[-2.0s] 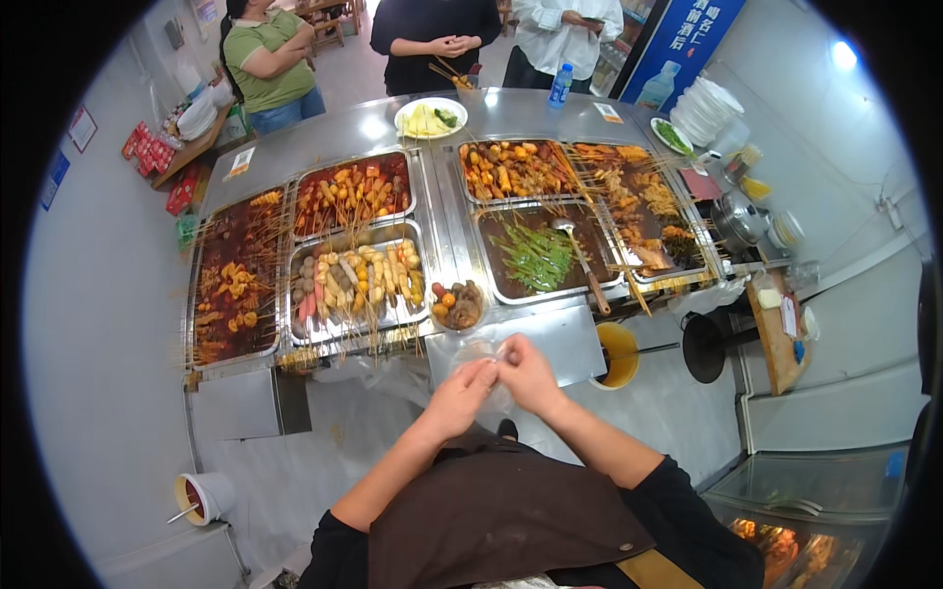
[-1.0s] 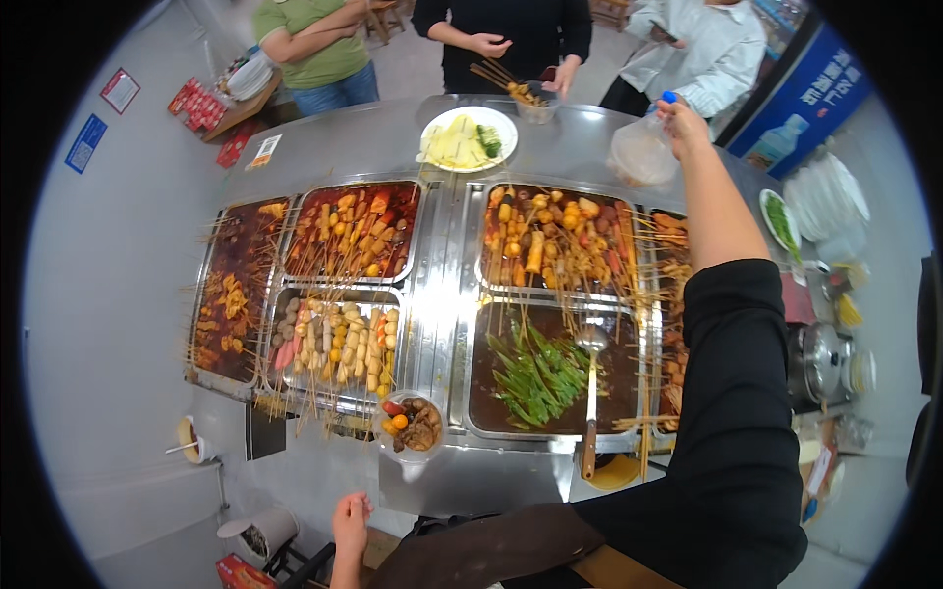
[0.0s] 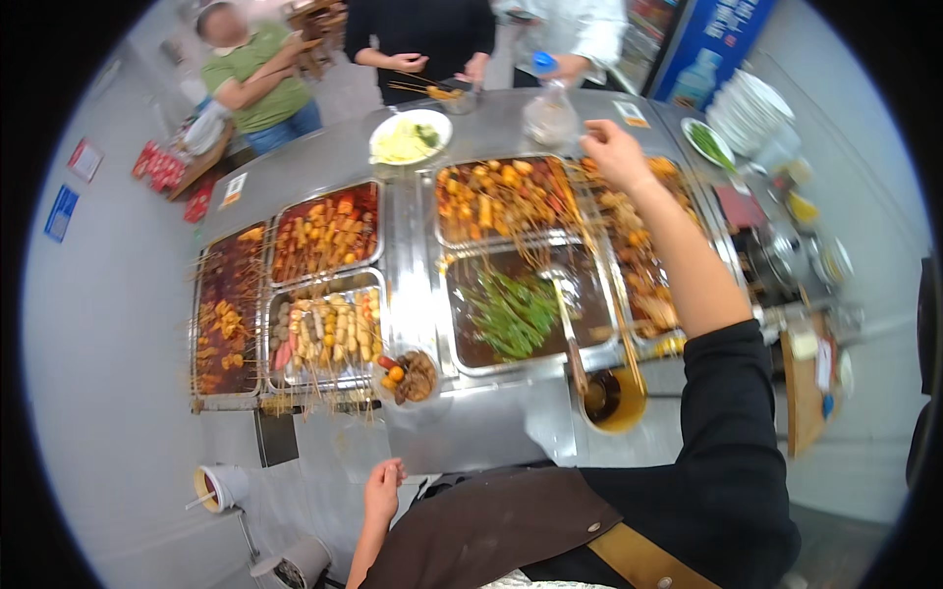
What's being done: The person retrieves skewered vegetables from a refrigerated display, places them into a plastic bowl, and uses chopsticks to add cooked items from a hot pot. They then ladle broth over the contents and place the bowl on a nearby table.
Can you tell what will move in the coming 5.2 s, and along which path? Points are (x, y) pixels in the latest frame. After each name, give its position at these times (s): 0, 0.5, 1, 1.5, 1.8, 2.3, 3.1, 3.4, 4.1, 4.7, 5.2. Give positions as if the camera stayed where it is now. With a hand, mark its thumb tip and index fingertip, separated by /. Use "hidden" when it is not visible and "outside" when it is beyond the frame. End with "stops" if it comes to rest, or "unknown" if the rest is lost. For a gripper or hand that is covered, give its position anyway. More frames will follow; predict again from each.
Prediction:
left hand: (391, 466)/(398, 463) (482, 467)/(486, 466) (656, 528)/(651, 526) (749, 576)/(758, 570) (784, 577)/(791, 571) (783, 571)/(786, 566) (765, 521)/(758, 521) (754, 538)/(748, 537) (764, 560)/(760, 559) (764, 548)/(759, 543) (758, 541)/(757, 534)
right hand: (582, 137)/(589, 125) (599, 537)/(596, 538) outside outside outside (682, 585)/(674, 584) (661, 579)/(659, 573) (655, 532)/(642, 532) unknown

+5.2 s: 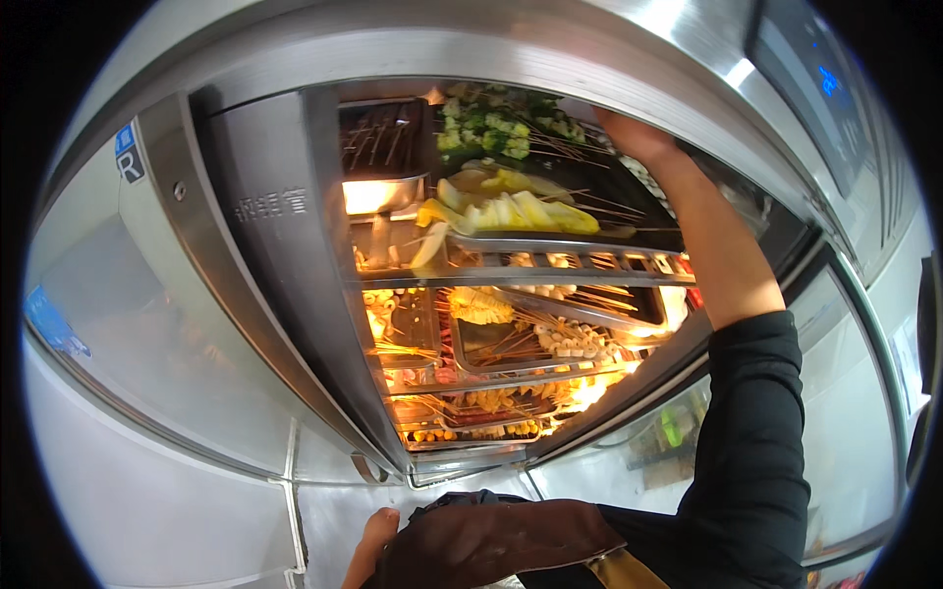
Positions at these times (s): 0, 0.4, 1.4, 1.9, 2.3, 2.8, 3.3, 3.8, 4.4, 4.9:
steel-framed glass refrigerator door: (832, 420) (832, 420) (705, 395) (629, 384) (629, 384) (629, 384) (629, 384) (629, 384) hidden hidden
broccoli skewers: (548, 118) (735, 276) outside outside outside outside outside outside outside outside
left hand: (398, 515)/(394, 523) (420, 499)/(417, 503) (681, 573)/(681, 569) outside/(623, 583) outside (677, 527)/(672, 525) (711, 552)/(705, 552) (716, 532)/(712, 530) (738, 544)/(732, 544) (739, 528)/(735, 526)
right hand: (594, 104)/(602, 93) (761, 334)/(763, 324) outside outside outside outside outside outside outside outside

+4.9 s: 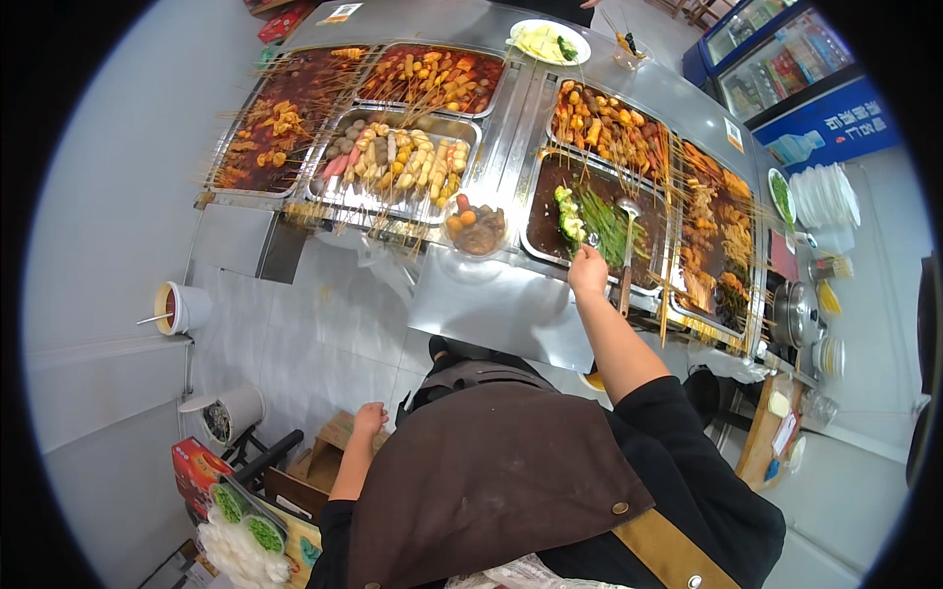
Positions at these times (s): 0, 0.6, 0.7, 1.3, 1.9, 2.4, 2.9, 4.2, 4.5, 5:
broccoli skewers: (569, 215) (553, 214) (554, 222) (548, 223) hidden hidden hidden (547, 222) stops
skewer of orange sauce-coated pieces: hidden hidden hidden hidden (250, 157) (261, 154) (250, 122) (498, 106) (519, 144) (498, 140)
left hand: (385, 405)/(386, 408) (362, 381)/(363, 388) (361, 378)/(363, 386) (371, 378)/(373, 387) (322, 368)/(326, 373) (286, 393)/(288, 393) (268, 331)/(276, 334) (293, 306)/(296, 309) (300, 326)/(300, 335) (298, 327)/(304, 328)
right hand: (581, 251)/(582, 246) (558, 254)/(567, 240) (557, 263)/(569, 245) (545, 261)/(545, 252) (320, 175)/(325, 171) (313, 160)/(319, 160) (296, 153)/(302, 153) (509, 183)/(514, 187) (541, 193)/(544, 202) (495, 137)/(499, 145)

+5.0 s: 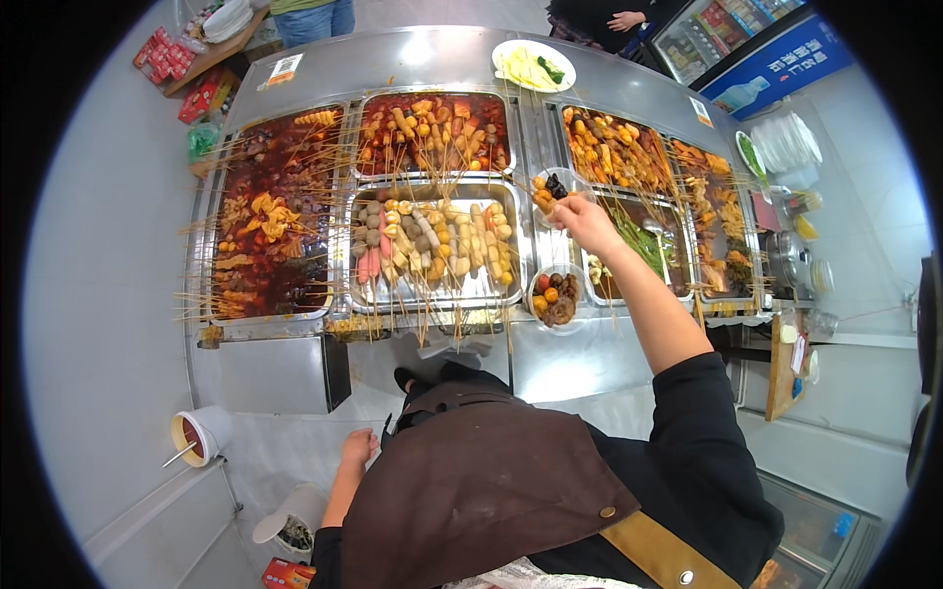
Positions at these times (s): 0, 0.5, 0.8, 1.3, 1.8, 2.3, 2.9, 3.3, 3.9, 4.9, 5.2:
skewer of orange sauce-coated pieces: (561, 211) (567, 209) (580, 214) (577, 218) (661, 285) (673, 335) (569, 311) (539, 310) (528, 311) (587, 312) (584, 310)
clear plastic bowl with sausages and black fungus: (558, 194) (554, 197) (568, 204) (571, 209) (661, 271) (679, 321) (585, 298) (575, 300) stops
clear plastic bowl with meat and fish balls: (556, 297) (556, 297) (556, 297) (556, 297) (551, 296) (560, 237) (554, 198) stops
pair of long wooden chopsticks: (698, 306) (698, 306) (698, 306) (698, 306) (698, 306) (698, 306) (698, 306) (698, 306) (689, 303) (691, 319) (623, 301)
bunch of thin bamboo skewer sticks: hidden hidden hidden (530, 189) (630, 230) (666, 282) (580, 261) hidden hidden (580, 251) (580, 251)
left hand: (369, 431)/(373, 428) (377, 433)/(381, 436) (389, 419)/(391, 420) (471, 395)/(471, 389) (531, 316)/(525, 315) (535, 263)/(537, 262) (501, 315)/(503, 312) (521, 353)/(518, 344) (529, 329)/(529, 332) (564, 264)/(554, 262) (577, 263)/(566, 263)
right hand: (556, 207)/(554, 211) (587, 203)/(582, 208) (600, 214)/(593, 209) (601, 219)/(594, 210) (684, 290)/(678, 275) (692, 343)/(687, 328) (595, 321)/(591, 307) (567, 335)/(566, 324) (683, 318)/(694, 310) (711, 312)/(697, 309) (634, 285)/(617, 289)

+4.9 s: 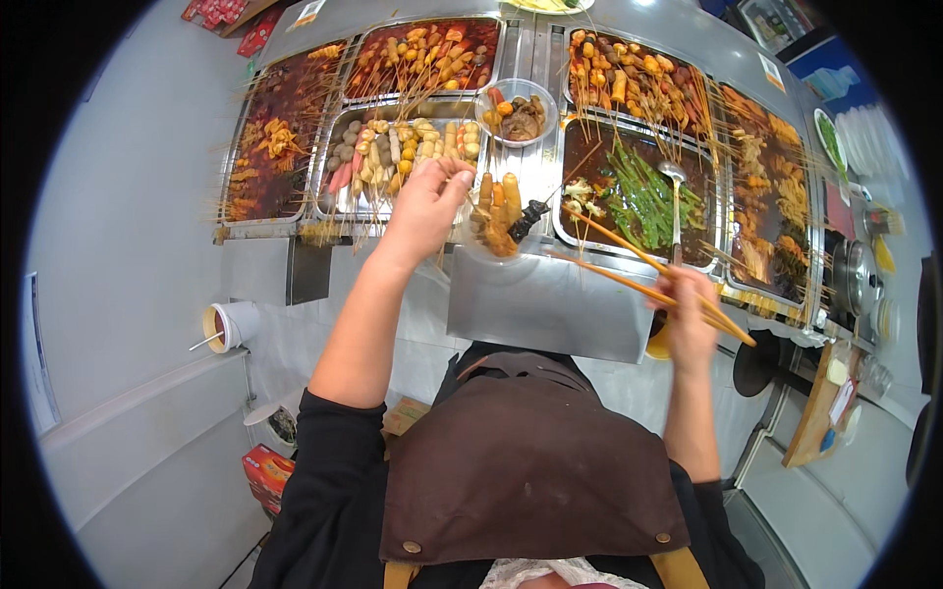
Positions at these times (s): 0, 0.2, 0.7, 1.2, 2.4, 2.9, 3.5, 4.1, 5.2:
broccoli skewers: (582, 197) (582, 197) (582, 197) (582, 197) (582, 197) (582, 197) (582, 197) (582, 197) (603, 188)
pair of long wooden chopsticks: (659, 280) (572, 236) (584, 248) (585, 218) (571, 223) (568, 232) (588, 249) (722, 283) (663, 224)
bunch of thin bamboo skewer sticks: (497, 162) (497, 162) (497, 162) (491, 164) (479, 157) (478, 143) (518, 166) (297, 210) (391, 238)
left hand: (466, 174)/(467, 174) (483, 173)/(479, 175) (392, 103)/(406, 95) (503, 141)/(503, 151) (480, 136)/(481, 147) (466, 109)/(470, 125) (546, 149)/(538, 154) (265, 184)/(287, 183) (408, 228)/(411, 231)
right hand: (697, 280)/(680, 272) (590, 219)/(571, 221) (604, 236)/(590, 237) (613, 206)/(597, 209) (595, 205)/(582, 209) (588, 216)/(576, 224) (614, 235)/(600, 238) (744, 260)/(723, 266) (646, 235)/(649, 240)

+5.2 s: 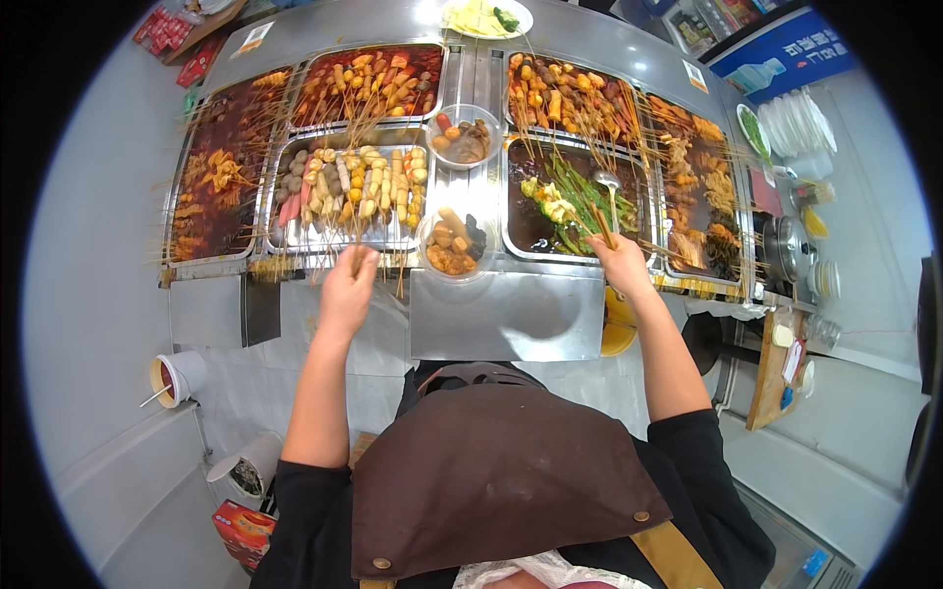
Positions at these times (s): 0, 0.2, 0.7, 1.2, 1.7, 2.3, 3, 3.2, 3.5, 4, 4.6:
broccoli skewers: (548, 202) (556, 207) (550, 216) (473, 244) (469, 247) (462, 235) (462, 239) (459, 237) (460, 234) (457, 245) (457, 245)
pair of long wooden chopsticks: (606, 228) (615, 242) (623, 266) (577, 225) (572, 199) (588, 259) (517, 245) (508, 249) (500, 255) (540, 262) (547, 266)
bunch of thin bamboo skewer sticks: (355, 265) (392, 254) (401, 279) (388, 317) (483, 181) (481, 152) (498, 150) (466, 138) (439, 97) (299, 167) (267, 290)
left hand: (371, 254)/(371, 258) (404, 241)/(400, 241) (418, 236)/(415, 246) (409, 240)/(418, 249) (500, 203)/(491, 189) (499, 176)/(485, 169) (510, 170)/(492, 168) (485, 152)/(470, 156) (472, 104)/(455, 122) (289, 119)/(307, 131) (196, 240)/(210, 239)
right hand: (591, 240)/(594, 245) (606, 257)/(603, 260) (622, 268)/(617, 259) (552, 239)/(546, 229) (545, 172)/(532, 184) (636, 236)/(604, 235) (540, 234)/(525, 238) (532, 240)/(520, 244) (526, 242)/(516, 245) (575, 251)/(562, 253) (578, 255)/(566, 261)

